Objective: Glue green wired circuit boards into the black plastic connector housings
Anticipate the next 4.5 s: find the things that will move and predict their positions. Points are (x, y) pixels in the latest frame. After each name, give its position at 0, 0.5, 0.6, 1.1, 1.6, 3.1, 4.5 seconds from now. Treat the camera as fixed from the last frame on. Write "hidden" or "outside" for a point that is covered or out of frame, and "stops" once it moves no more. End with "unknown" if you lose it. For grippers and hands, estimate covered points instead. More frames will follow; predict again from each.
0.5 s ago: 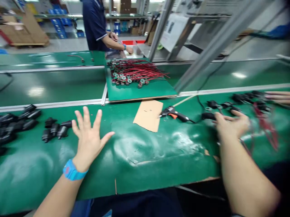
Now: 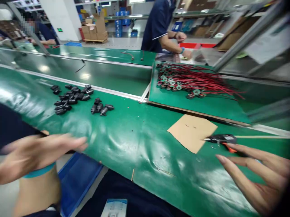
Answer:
black plastic connector housing: (109, 107) (109, 107) (109, 107) (114, 109) (142, 120) (154, 144) (160, 156)
green circuit board with red wires: (195, 93) (195, 93) (195, 93) (195, 93) (194, 94) (173, 158) (166, 150)

